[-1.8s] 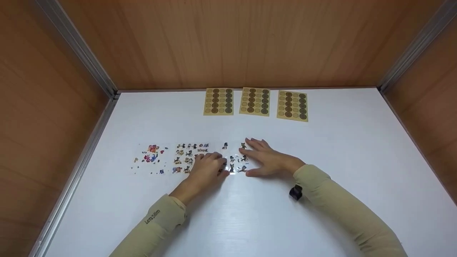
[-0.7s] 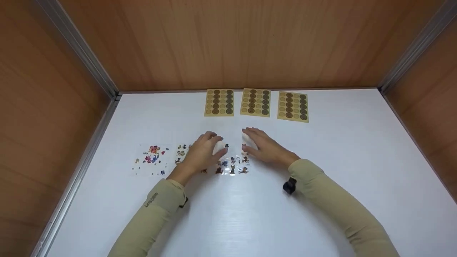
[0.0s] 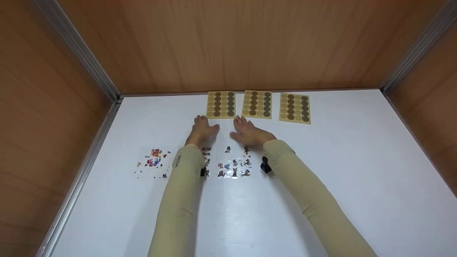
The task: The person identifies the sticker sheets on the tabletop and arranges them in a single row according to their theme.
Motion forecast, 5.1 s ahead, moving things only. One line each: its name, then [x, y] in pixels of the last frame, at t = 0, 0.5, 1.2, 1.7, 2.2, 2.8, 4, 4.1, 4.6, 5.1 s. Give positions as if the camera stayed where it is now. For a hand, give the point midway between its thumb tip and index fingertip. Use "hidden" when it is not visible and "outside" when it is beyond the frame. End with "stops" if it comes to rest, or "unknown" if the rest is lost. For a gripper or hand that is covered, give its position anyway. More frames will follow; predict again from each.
yellow sheet of round brown stickers: [221, 105] [221, 105] [221, 105] [222, 108] [223, 112] [220, 118] [219, 121] [219, 122] [220, 120] [222, 118]
left hand: [206, 121] [207, 119] [207, 120] [206, 124] [207, 127] [205, 133] [207, 126] [208, 126] [209, 127] [213, 127]

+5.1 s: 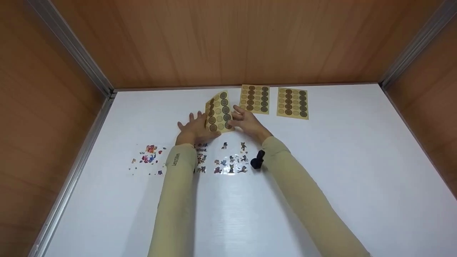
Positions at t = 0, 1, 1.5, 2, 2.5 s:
yellow sheet of round brown stickers: [218, 114] [228, 112] [227, 112] [229, 112] [242, 112]
left hand: [210, 123] [215, 116] [214, 116] [215, 117] [225, 118]
right hand: [227, 113] [233, 111] [234, 111] [235, 111] [250, 109]

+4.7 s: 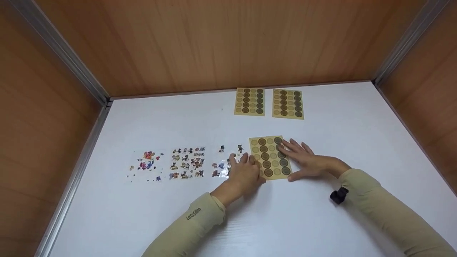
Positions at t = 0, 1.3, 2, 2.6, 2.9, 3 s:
left hand: [258, 171] [256, 171] [255, 174] [255, 179] [253, 157] [249, 145]
right hand: [280, 163] [282, 161] [282, 162] [282, 166] [279, 143] [276, 130]

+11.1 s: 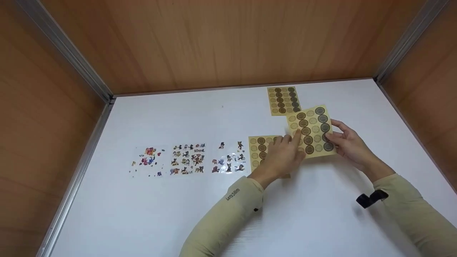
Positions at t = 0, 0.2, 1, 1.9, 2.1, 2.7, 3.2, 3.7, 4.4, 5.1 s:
yellow sheet of round brown stickers: [311, 132] [314, 137] [312, 148] [310, 155] stops
left hand: [299, 141] [301, 146] [300, 158] [297, 167] [296, 168] [297, 168] [297, 168] [297, 170] [296, 154] [265, 125]
right hand: [321, 128] [323, 131] [322, 143] [315, 149] stops

